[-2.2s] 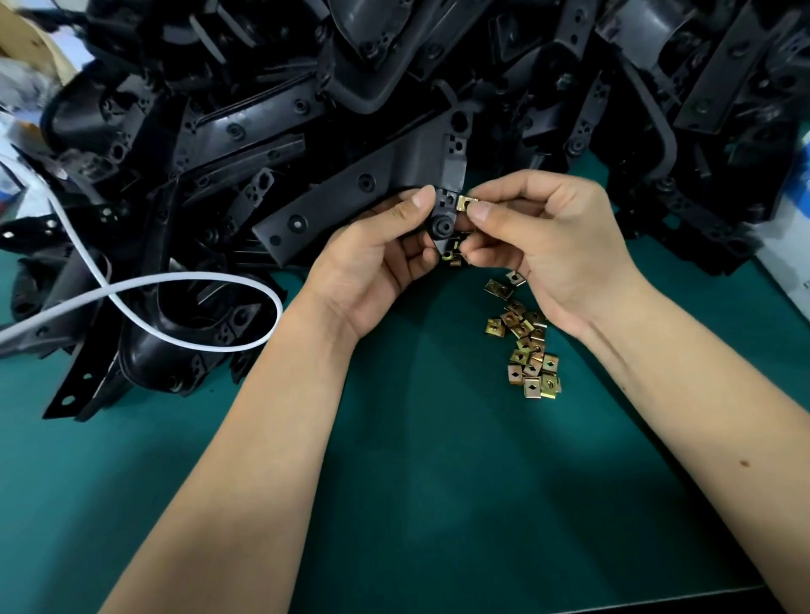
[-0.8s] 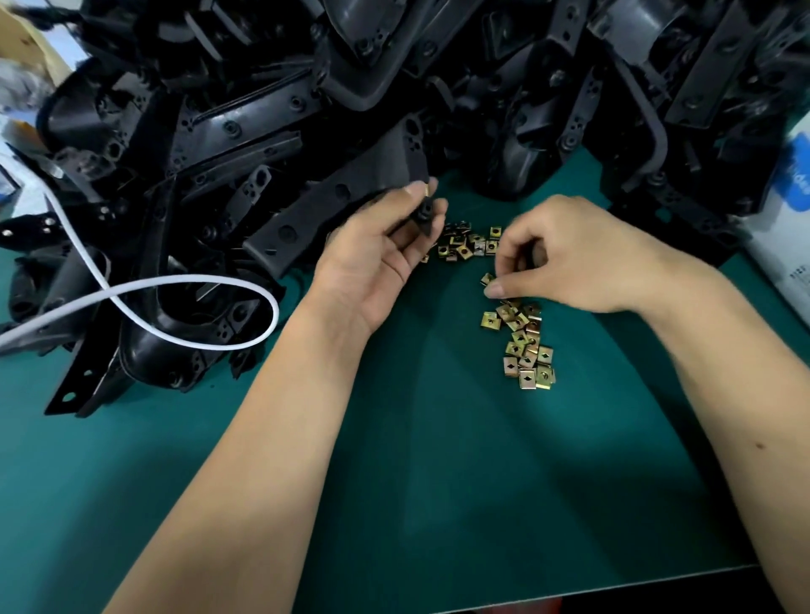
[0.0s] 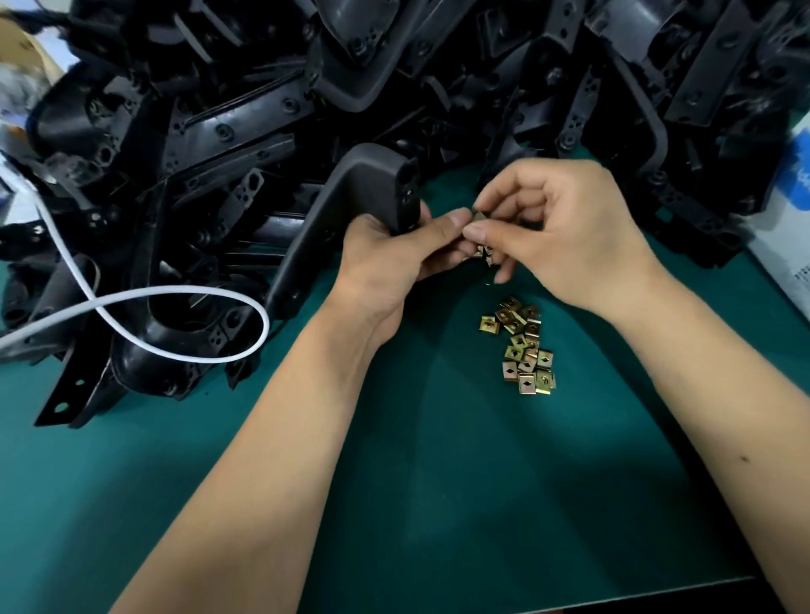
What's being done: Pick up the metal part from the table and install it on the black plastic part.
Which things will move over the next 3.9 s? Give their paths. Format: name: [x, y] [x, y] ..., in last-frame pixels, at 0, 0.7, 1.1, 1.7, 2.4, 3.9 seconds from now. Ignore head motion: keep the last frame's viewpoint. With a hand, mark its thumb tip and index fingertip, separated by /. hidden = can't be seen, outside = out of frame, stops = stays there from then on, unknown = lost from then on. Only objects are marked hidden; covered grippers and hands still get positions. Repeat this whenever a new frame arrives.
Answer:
black plastic bracket: [348, 190] [382, 216] [393, 217] [396, 218] [404, 186] [411, 211]
brass clip nut: [478, 218] [477, 194] [468, 207] [469, 211] [497, 185] [485, 173]
left hand: [465, 224]/[465, 238] [480, 248]/[475, 252] [481, 268]/[468, 256] [469, 279]/[452, 265] [488, 175]/[510, 198] [466, 203]/[496, 199]
right hand: [470, 230]/[483, 217] [485, 202]/[478, 196] [474, 210]/[475, 208] [471, 215]/[479, 150] [494, 195]/[500, 138] [508, 155]/[488, 206]

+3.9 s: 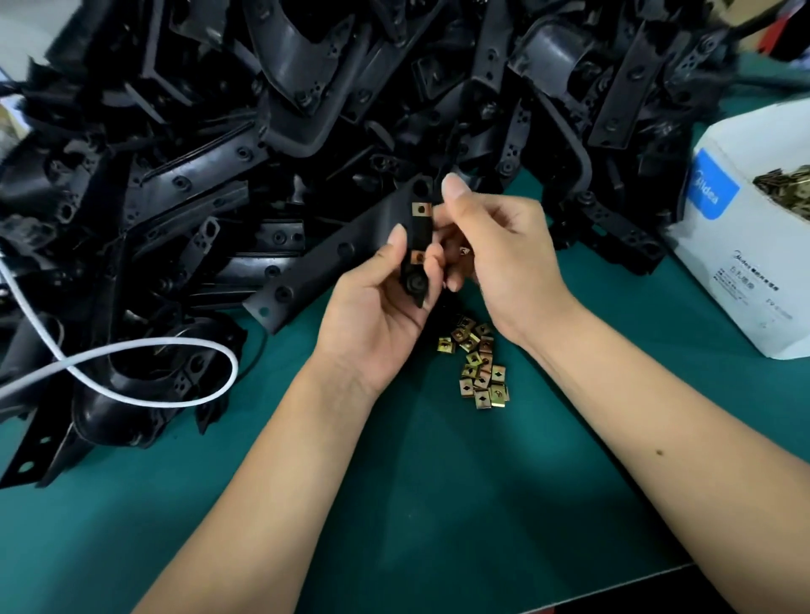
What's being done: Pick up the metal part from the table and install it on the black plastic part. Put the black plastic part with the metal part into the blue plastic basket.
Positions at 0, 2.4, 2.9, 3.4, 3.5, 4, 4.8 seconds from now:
black plastic bracket: [364, 243] outside outside hidden hidden hidden hidden
black plastic bracket: [471, 154] [471, 154] [471, 154] [471, 154] [471, 154] [461, 199] [368, 206]
left hand: [410, 235]/[435, 230] outside unknown

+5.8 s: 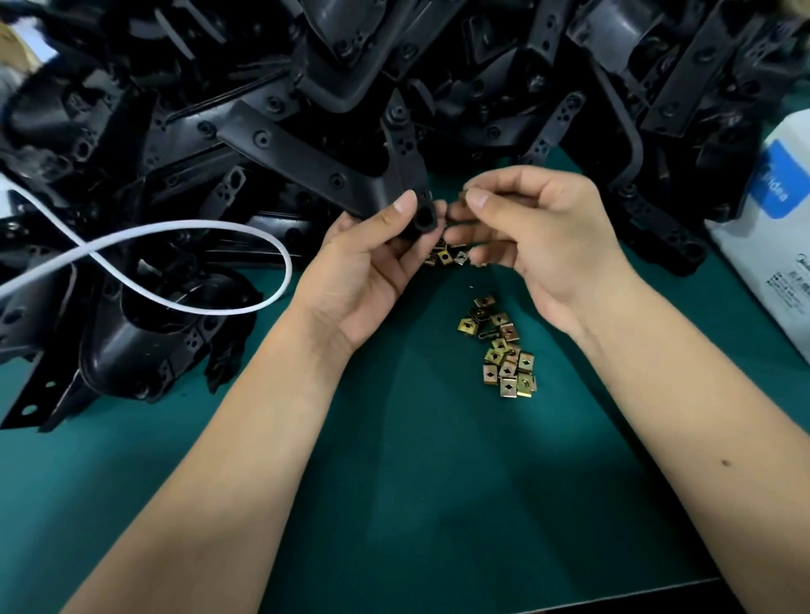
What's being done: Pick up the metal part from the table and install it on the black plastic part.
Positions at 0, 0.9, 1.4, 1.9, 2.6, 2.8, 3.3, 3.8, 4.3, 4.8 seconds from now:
black plastic bracket: [344, 182] [346, 177] [355, 180] [365, 186] [330, 183] [327, 187] [317, 193] [342, 192] [352, 202] [349, 207]
brass clip nut: [464, 195] [447, 199] [449, 203] [436, 201] [418, 199] [411, 192] [403, 201] [416, 236] [407, 262] [415, 258]
brass clip nut: hidden hidden hidden hidden hidden hidden hidden [477, 194] [450, 205] [442, 212]
left hand: [414, 204]/[425, 197] [413, 199]/[429, 196] [418, 201]/[430, 196] [441, 217]/[438, 206] [406, 200]/[421, 206] [397, 193]/[419, 198] [391, 185]/[410, 194] [399, 182]/[420, 207] [412, 212]/[401, 204] [417, 210]/[394, 214]
right hand: [469, 201]/[463, 198] [460, 198]/[456, 193] [456, 203]/[457, 195] [464, 211]/[465, 149] [432, 261]/[451, 234] [425, 257]/[454, 239] [446, 264]/[453, 253] [467, 208]/[472, 179] [454, 217]/[452, 193] [449, 221]/[445, 209]

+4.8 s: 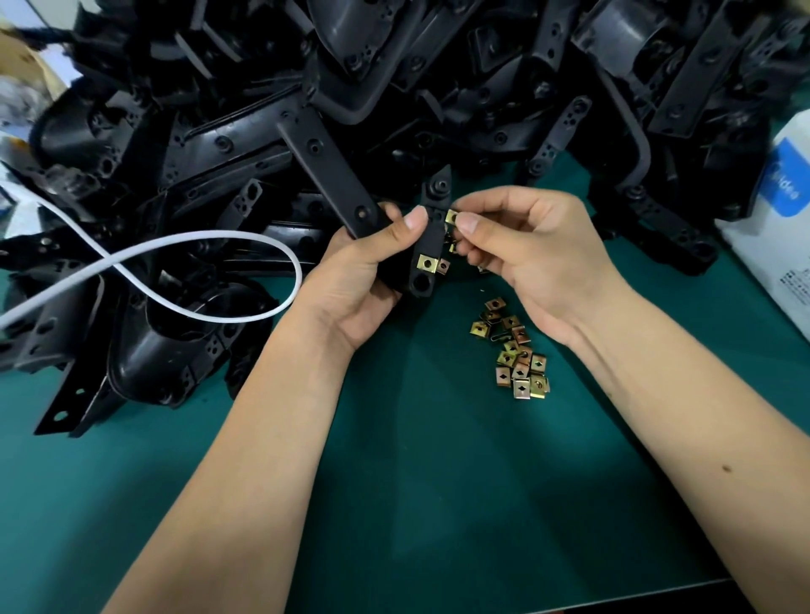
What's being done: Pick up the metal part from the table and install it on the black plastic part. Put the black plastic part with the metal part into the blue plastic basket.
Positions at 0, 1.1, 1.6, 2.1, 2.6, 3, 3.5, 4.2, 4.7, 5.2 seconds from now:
black plastic bracket: [362, 215] [390, 215] outside outside outside outside hidden hidden hidden hidden
black plastic bracket: [662, 230] [662, 230] [662, 230] [662, 230] [662, 230] [662, 230] [619, 211] [568, 188] [504, 151] [417, 194]
left hand: [428, 217]/[406, 221] [453, 221]/[437, 235] outside outside outside unknown
right hand: [459, 226]/[455, 214] [460, 228]/[486, 194] outside outside outside outside [578, 217]/[622, 160] [560, 225]/[591, 146] [499, 219]/[492, 171] [487, 245]/[448, 209]

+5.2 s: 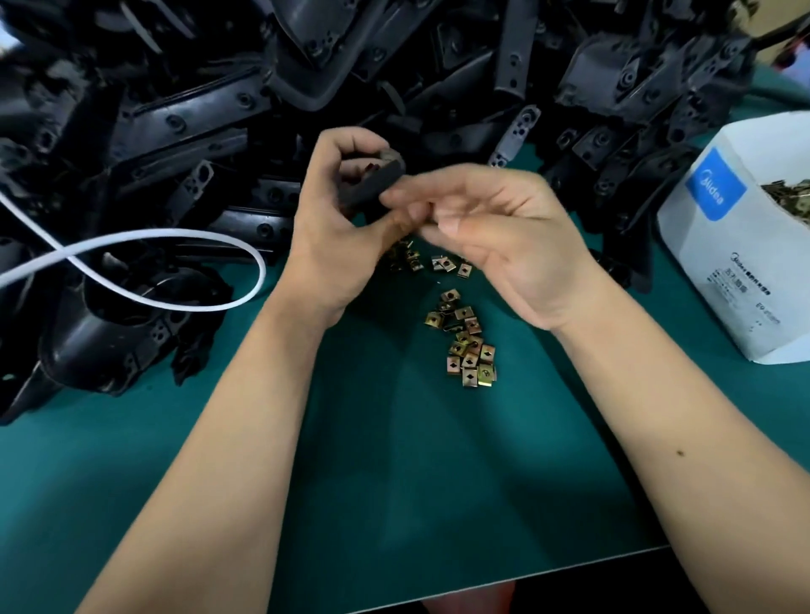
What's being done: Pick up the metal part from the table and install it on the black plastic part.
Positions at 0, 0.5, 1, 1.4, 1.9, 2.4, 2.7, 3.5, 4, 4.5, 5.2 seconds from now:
black plastic bracket: [373, 184] [294, 175] [336, 194] [327, 193] [330, 171] [354, 186] [356, 185] [348, 184] [368, 183] [320, 172] [343, 183]
brass clip nut: hidden hidden [429, 218] [433, 218] [437, 219] [438, 208] [451, 203] [423, 214] [428, 216] [386, 196] [403, 227]
brass clip nut: [433, 319] [433, 319] [433, 319] [433, 319] [433, 319] [433, 319] [433, 319] [433, 319] [433, 319] [433, 319] [445, 203]
left hand: [423, 209]/[385, 160] [329, 166]/[322, 176] [423, 217]/[408, 211] [407, 210]/[410, 207] [364, 194]/[387, 191] [402, 187]/[410, 199] [406, 192]/[413, 196] [397, 192]/[407, 206] [416, 200]/[417, 207] [377, 183]/[373, 185] [397, 183]/[411, 190]
right hand: [439, 237]/[400, 199] [433, 323]/[436, 307] [431, 230]/[425, 220] [443, 210]/[450, 219] [440, 235]/[432, 203] [442, 217]/[435, 204] [461, 199]/[444, 200] [425, 228]/[420, 240] [430, 228]/[436, 247] [404, 284]/[418, 281] [451, 208]/[435, 189]

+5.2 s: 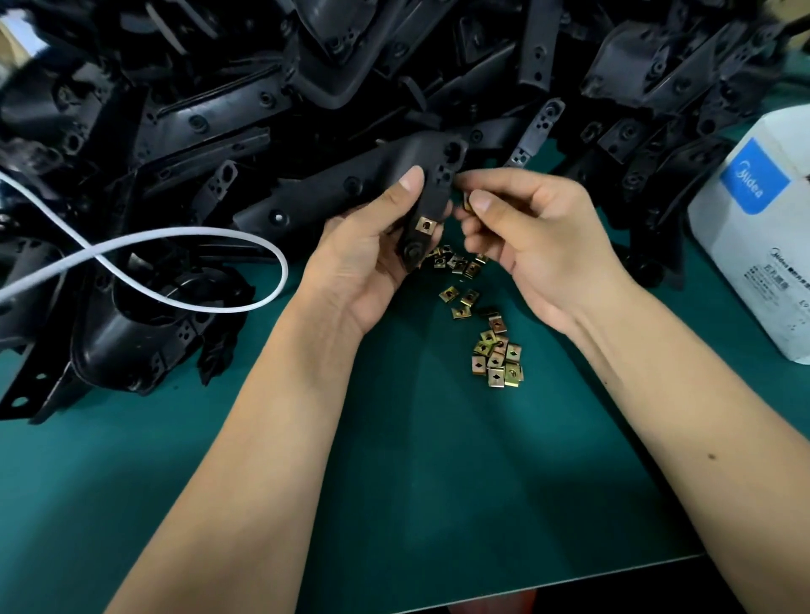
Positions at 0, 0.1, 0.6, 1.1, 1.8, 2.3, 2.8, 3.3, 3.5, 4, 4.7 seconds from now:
black plastic bracket: [367, 181] [370, 189] [380, 196] [380, 195] [395, 199] [396, 195] [402, 198] [397, 209] [397, 212] [425, 163] outside
brass clip nut: [427, 225] [433, 230] [442, 232] [441, 231] [455, 242] [453, 222] [451, 229] [401, 256] [394, 257] [417, 225] hidden
brass clip nut: [467, 200] [468, 196] [470, 187] [469, 184] [471, 193] [473, 176] [472, 181] [448, 241] [442, 247] [474, 222] hidden
left hand: [422, 180]/[435, 187] [430, 187]/[445, 188] [440, 187]/[457, 195] [439, 185]/[461, 194] [462, 196]/[474, 203] [446, 175]/[475, 221] [448, 180]/[484, 216] [428, 220]/[424, 245] [418, 219]/[410, 238] [427, 169]/[414, 188] outside
right hand: [475, 205]/[458, 186] [474, 204]/[465, 185] [475, 199]/[474, 190] [475, 198]/[474, 189] [475, 201]/[496, 175] [506, 173]/[500, 155] [484, 188]/[505, 150] [449, 259]/[446, 216] [439, 265]/[442, 235] [475, 237]/[488, 209] outside

